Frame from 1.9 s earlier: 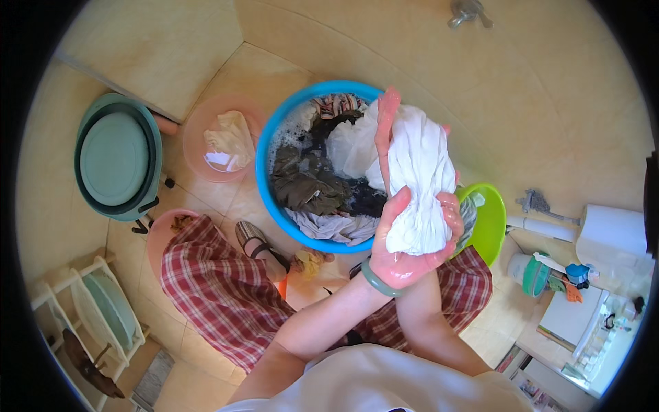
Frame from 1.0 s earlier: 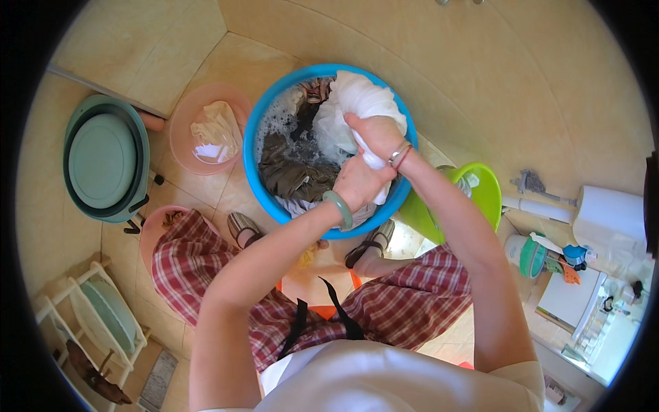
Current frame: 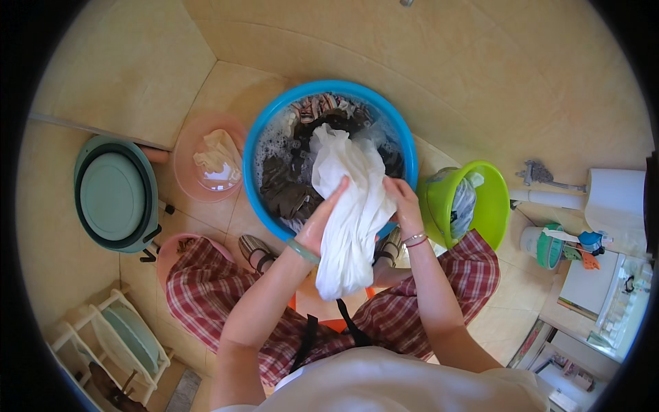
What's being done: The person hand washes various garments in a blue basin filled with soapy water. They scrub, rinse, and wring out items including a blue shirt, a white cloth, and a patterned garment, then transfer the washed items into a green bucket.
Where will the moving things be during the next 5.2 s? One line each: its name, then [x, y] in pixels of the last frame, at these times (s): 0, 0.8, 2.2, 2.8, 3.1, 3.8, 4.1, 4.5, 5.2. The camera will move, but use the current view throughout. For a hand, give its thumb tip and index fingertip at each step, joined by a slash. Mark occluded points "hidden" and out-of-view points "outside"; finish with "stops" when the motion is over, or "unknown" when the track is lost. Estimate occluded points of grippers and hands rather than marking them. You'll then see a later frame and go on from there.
white cloth: [350, 204] [347, 222] [348, 185] [361, 182] [350, 186] [348, 177] [360, 185] [362, 184] [381, 184]
left hand: [348, 180]/[378, 190] [359, 250]/[373, 271] [345, 183]/[359, 183] [362, 184]/[371, 184] [352, 185]/[356, 182] [357, 175]/[358, 167] [336, 176]/[364, 172] [330, 171]/[368, 172] [405, 212]/[377, 158]
right hand: [389, 178]/[378, 183] [369, 155]/[350, 152] [413, 163]/[408, 148] [362, 146]/[364, 138] [345, 154]/[354, 142] [367, 136]/[367, 111] [401, 135]/[367, 122] [425, 120]/[388, 123] [368, 133]/[369, 131]

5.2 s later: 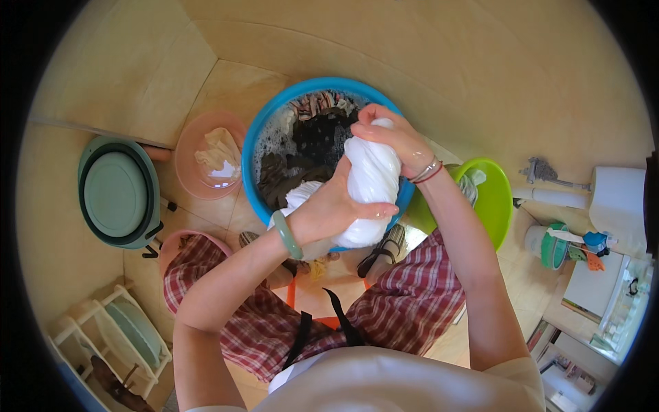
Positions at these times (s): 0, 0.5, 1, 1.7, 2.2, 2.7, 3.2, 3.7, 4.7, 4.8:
white cloth: [369, 180] [349, 180] [338, 180] [357, 148] [526, 158] [501, 209] [474, 209] stops
brown and white garment: hidden hidden hidden hidden hidden hidden hidden [345, 131] [328, 118] [333, 109]
pink and black patterned garment: [317, 104] [317, 104] [317, 104] [317, 104] [317, 104] [317, 104] [317, 104] [317, 104] [316, 94] [323, 81]
left hand: [395, 209]/[369, 154] [368, 195]/[359, 176] [371, 188]/[349, 161] [348, 171]/[324, 112] [491, 156]/[496, 113] [483, 201]/[490, 184] [357, 194]/[364, 176] [311, 217]/[320, 199] [312, 151]/[314, 144] [310, 145]/[312, 142]
right hand: [358, 129]/[359, 127] [342, 122]/[335, 135] [347, 121]/[342, 133] [388, 152]/[374, 129] [518, 186]/[517, 155] [497, 237]/[506, 220] [480, 221]/[480, 223] [337, 162]/[335, 154] [355, 95]/[357, 102] [382, 73]/[376, 73]

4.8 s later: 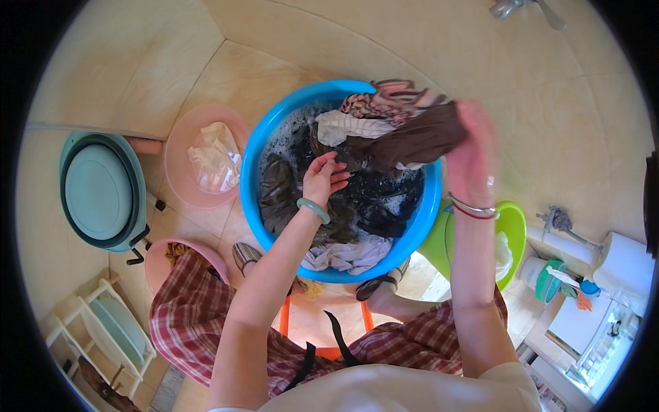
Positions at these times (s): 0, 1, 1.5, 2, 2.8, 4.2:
brown and white garment: [389, 139] [352, 194] [380, 123] [321, 143] [332, 158] [336, 166]
pink and black patterned garment: [389, 102] [369, 194] [379, 194] stops
left hand: [333, 159]/[334, 154] [370, 173]/[374, 165] [360, 64]/[375, 66] [314, 151]/[298, 135] [324, 121]/[348, 127] [331, 125]/[348, 125]
right hand: [469, 112]/[459, 108] [371, 215]/[374, 198] [425, 134]/[419, 120] [343, 153]/[349, 128] [295, 211]/[303, 200] [318, 215]/[320, 204]

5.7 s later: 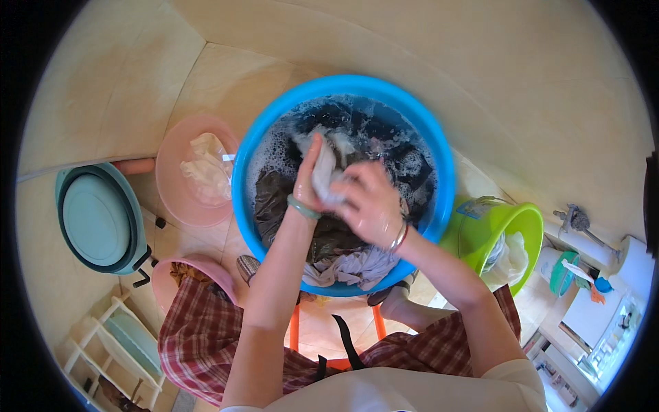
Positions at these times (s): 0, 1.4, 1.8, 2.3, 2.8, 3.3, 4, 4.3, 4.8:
brown and white garment: [329, 173] [344, 158] [339, 180] [332, 171] [351, 168] [360, 168] [374, 167] [385, 165] [377, 160]
left hand: [318, 137]/[338, 134] [324, 151]/[323, 143] [323, 139]/[351, 138] [323, 158]/[330, 157] [299, 161]/[294, 148] [331, 132]/[326, 93] [257, 123]/[258, 94] [265, 140]/[253, 120] [377, 171]/[374, 171]
right hand: [336, 203]/[339, 189] [363, 146]/[371, 144] [305, 259]/[316, 249] [327, 170]/[338, 172] [411, 163]/[416, 163] [411, 164]/[415, 158] [489, 154]/[492, 156] [512, 165]/[506, 147] [408, 165]/[412, 129]

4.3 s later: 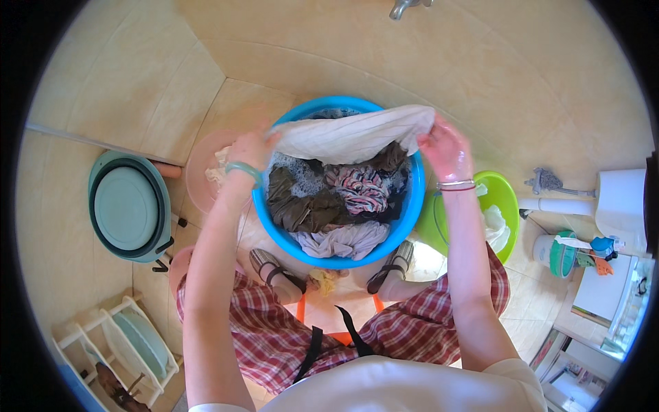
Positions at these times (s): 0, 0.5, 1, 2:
brown and white garment: [352, 140] [346, 137] [330, 140] [336, 160]
left hand: [277, 135]/[269, 124] [344, 137]/[343, 141] [291, 116]/[291, 121] [322, 181]/[314, 179]
right hand: [437, 123]/[432, 114] [368, 140]/[369, 119] [421, 134]/[419, 135] [358, 189]/[357, 176]

